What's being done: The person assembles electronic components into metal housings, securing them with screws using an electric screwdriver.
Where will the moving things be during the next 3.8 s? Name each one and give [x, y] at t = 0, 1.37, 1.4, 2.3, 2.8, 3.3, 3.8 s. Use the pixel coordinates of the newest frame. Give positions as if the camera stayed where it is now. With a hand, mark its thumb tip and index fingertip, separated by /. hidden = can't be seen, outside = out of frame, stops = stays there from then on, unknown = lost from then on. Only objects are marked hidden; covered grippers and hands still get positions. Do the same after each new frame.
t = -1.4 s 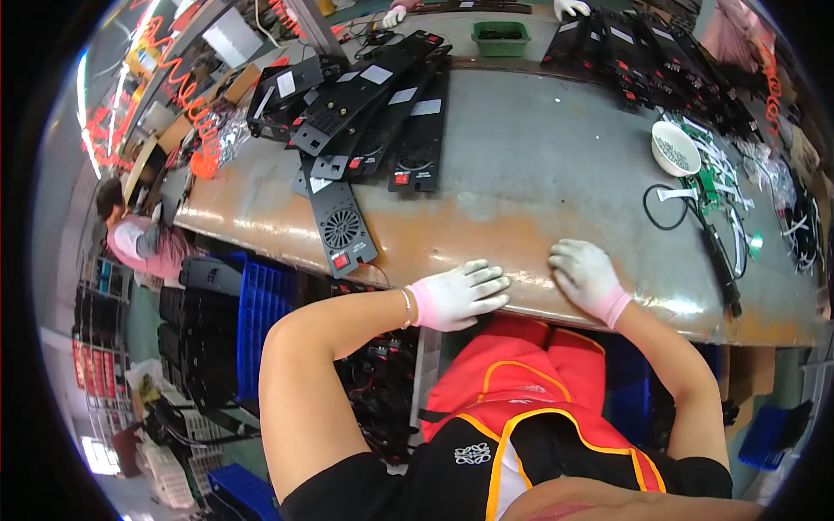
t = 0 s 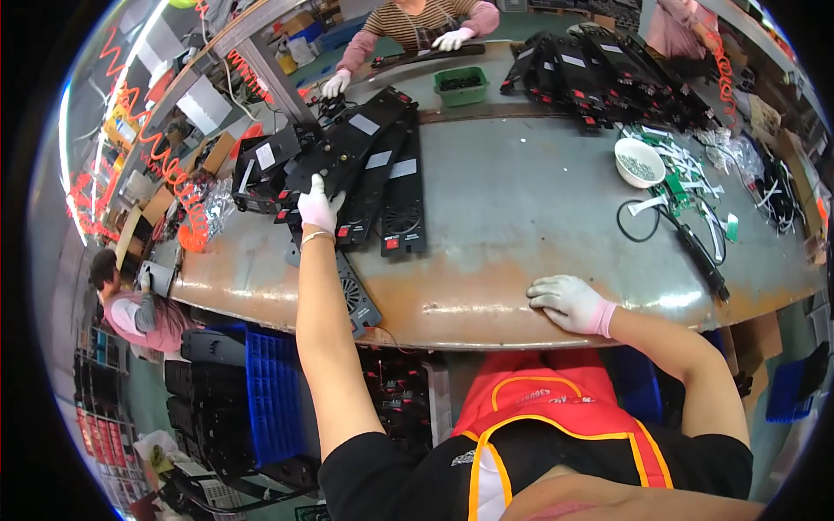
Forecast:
long black metal panel with fan: [349, 141] [601, 236] [601, 236] [597, 238] [597, 238] [602, 240] [604, 238]
long black metal panel with fan: hidden [335, 173] [335, 170] [372, 127] [575, 238] stops
left hand: [316, 175]/[319, 175] [341, 232]/[328, 213] [340, 230]/[321, 214] [328, 180]/[338, 194] [522, 284]/[568, 263] [545, 276]/[535, 250] [549, 277]/[538, 252]
right hand: [546, 309]/[537, 303] [630, 253]/[627, 241] [629, 253]/[626, 241] [620, 255]/[622, 242] [628, 248]/[626, 237] [629, 251]/[628, 238] [635, 251]/[634, 238]

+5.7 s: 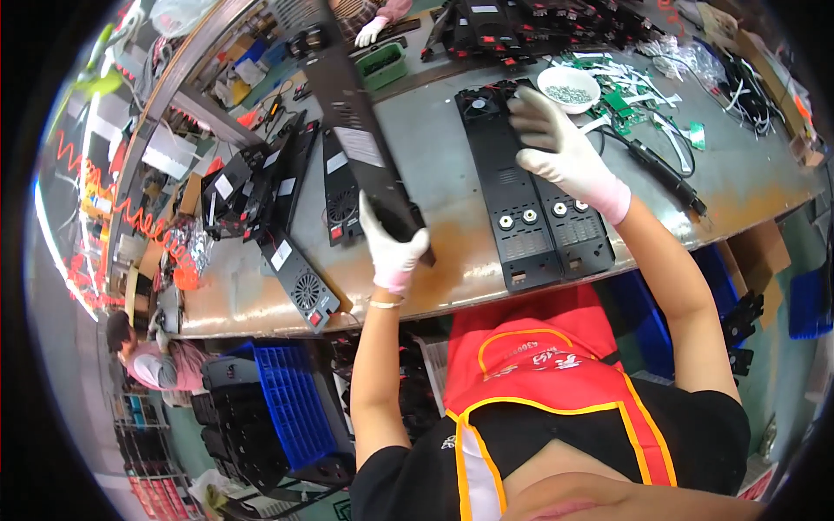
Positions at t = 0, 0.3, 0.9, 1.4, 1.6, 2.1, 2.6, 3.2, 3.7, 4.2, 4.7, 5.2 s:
long black metal panel with fan: [554, 182] [554, 182] [554, 182] [554, 182] [554, 182] [554, 182] [554, 182] [554, 182] [559, 171] [563, 168] stops
long black metal panel with fan: [352, 124] [483, 98] [406, 215] [446, 180] [445, 189] [447, 180] [447, 180] [447, 180] [447, 180] [471, 184] [502, 159] [502, 159]
long black metal panel with fan: [339, 176] [339, 176] [338, 173] [349, 170] [348, 177] [346, 123] [407, 218] [393, 236] [408, 211] [422, 202] stops
left hand: [417, 227]/[360, 194] [440, 207]/[376, 177] [343, 213]/[325, 223] [353, 200]/[360, 210] [355, 204]/[364, 207] [366, 222]/[355, 202] [315, 225]/[342, 210] [380, 263]/[384, 243] [411, 238]/[393, 211] [478, 283]/[465, 245] [532, 283]/[525, 246] [529, 284]/[529, 253]
right hand: [530, 154]/[530, 103] [506, 88]/[490, 52] [445, 215]/[417, 211] [484, 219]/[458, 208] [489, 227]/[460, 219] [395, 151]/[401, 106] [370, 225]/[352, 212] [458, 231]/[433, 216] [600, 270]/[596, 225] [588, 275]/[584, 241] [580, 276]/[590, 241] [672, 149]/[671, 139]

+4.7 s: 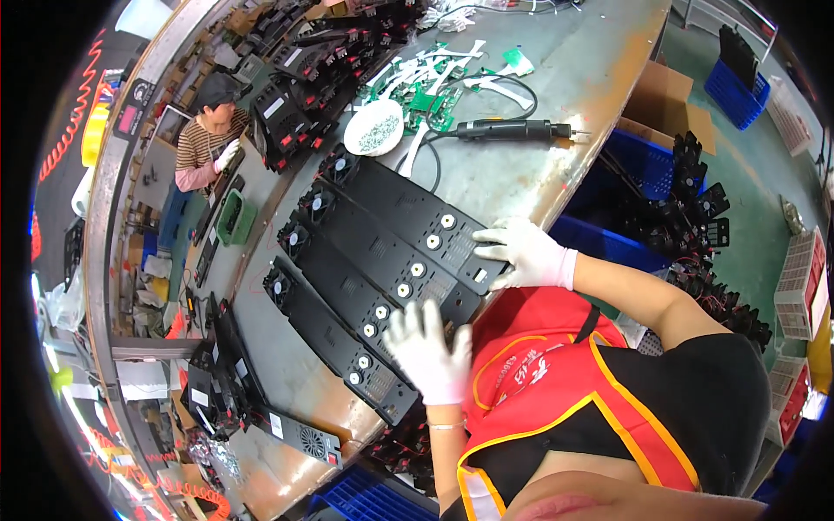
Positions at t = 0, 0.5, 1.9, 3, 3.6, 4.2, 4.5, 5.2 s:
green circuit board with ribbon cable: hidden hidden hidden hidden hidden hidden [398, 95] [477, 270]
green circuit board with ribbon cable: hidden hidden hidden [386, 275] [373, 297] [362, 305] [369, 327] [362, 325]
green circuit board with ribbon cable: hidden hidden hidden hidden [367, 303] [363, 320] [369, 336] [354, 332]
left hand: [457, 327]/[426, 305] [461, 323]/[440, 301] [463, 327]/[451, 311] [363, 305]/[377, 252] [347, 289]/[348, 274] [348, 296]/[356, 289] [361, 310]/[365, 308] [496, 296]/[479, 273]
right hand: [496, 286]/[481, 253] [495, 104]/[487, 95] [433, 87]/[424, 75] [389, 280]/[373, 260] [396, 173]/[370, 170] [400, 35]/[405, 32] [404, 64]/[402, 79] [446, 246]/[436, 240]

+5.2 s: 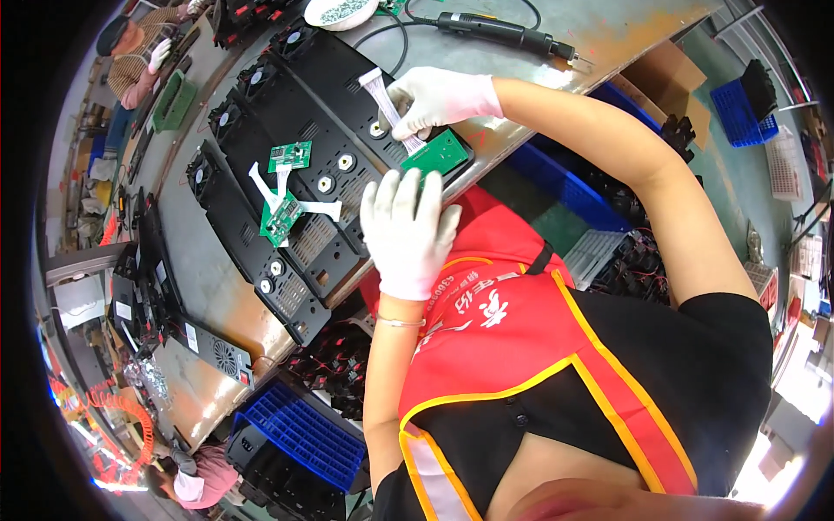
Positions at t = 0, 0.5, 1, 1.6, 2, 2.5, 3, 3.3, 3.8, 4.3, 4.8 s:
green circuit board with ribbon cable: [289, 156] [289, 156] [289, 156] [279, 151] [313, 155] [347, 168] [393, 157] [368, 215] [364, 211] [374, 217] [352, 234]
green circuit board with ribbon cable: [281, 219] [281, 219] [281, 219] [274, 201] [268, 188] [261, 168] [281, 141] [220, 202] [272, 262] [359, 336] [357, 297]
green circuit board with ribbon cable: [272, 227] [272, 227] [272, 227] hidden hidden hidden hidden hidden [264, 303] [333, 357] [326, 334]
left hand: [446, 205]/[431, 173] [442, 190]/[438, 164] [438, 199]/[430, 170] [277, 167]/[266, 173] [280, 166]/[274, 158] [320, 164]/[303, 150] [307, 173]/[298, 167] [193, 197]/[201, 197] [227, 299]/[239, 290] [285, 348]/[309, 351] [279, 317]/[299, 318]
right hand: [398, 135]/[387, 128] [470, 154]/[445, 127] [474, 154]/[448, 135] [485, 107]/[471, 89] [350, 161]/[304, 123] [381, 183]/[345, 155] [423, 169]/[386, 130] [397, 209]/[361, 188] [391, 207]/[358, 190] [401, 210]/[373, 195] [361, 235]/[330, 204]

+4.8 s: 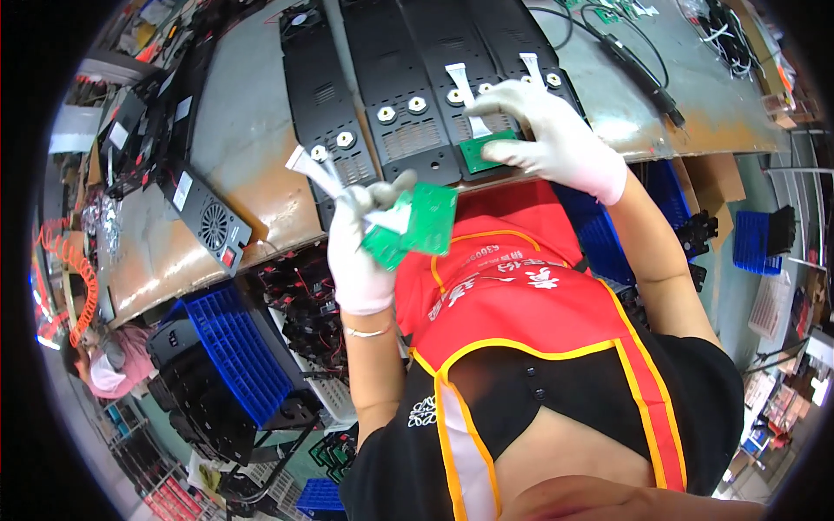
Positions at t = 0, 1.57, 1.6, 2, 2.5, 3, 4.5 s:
green circuit board with ribbon cable: [430, 219] [414, 166] [416, 165] [419, 167] [412, 171] stops
green circuit board with ribbon cable: [388, 241] [340, 249] [338, 250] [341, 243] [357, 245] [335, 148] [354, 204]
left hand: [338, 199]/[364, 210] [277, 234]/[298, 211] [275, 235]/[297, 211] [286, 233]/[295, 217] [304, 209]/[326, 194] [345, 206]/[289, 182] [376, 234]/[323, 191]
right hand: [490, 158]/[472, 114] [439, 174]/[422, 141] [440, 174]/[423, 140] [437, 172]/[418, 132] [392, 241]/[349, 212] [366, 167]/[344, 132] outside

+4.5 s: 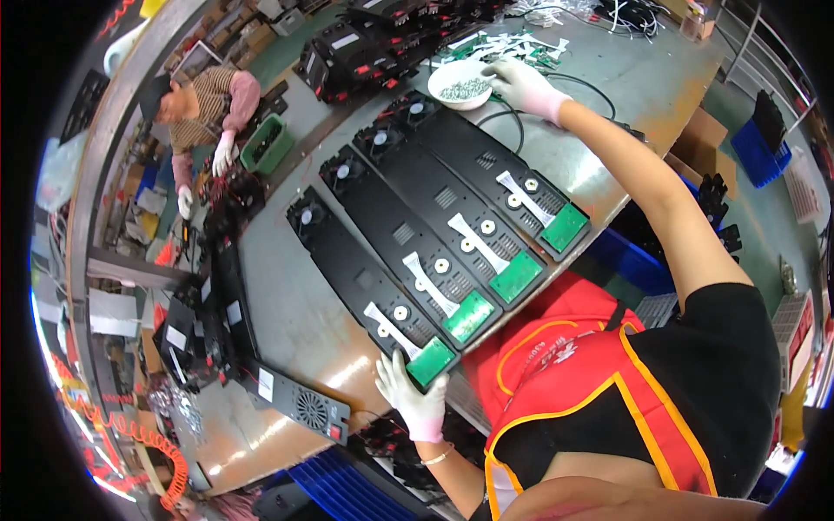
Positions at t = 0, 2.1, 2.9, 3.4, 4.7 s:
black electric screwdriver: [591, 122] [591, 122] [591, 122] [589, 124] [681, 163]
handful of small screws: hidden [454, 73] [497, 251] [504, 266] [581, 261]
left hand: [454, 373]/[395, 354] outside/[246, 515] [477, 246]/[480, 231] [474, 245]/[489, 240] [581, 246]/[586, 254]
right hand: [489, 86]/[483, 76] [461, 70]/[451, 72] [529, 225]/[521, 222] [580, 139]/[582, 116] [693, 159]/[664, 110]

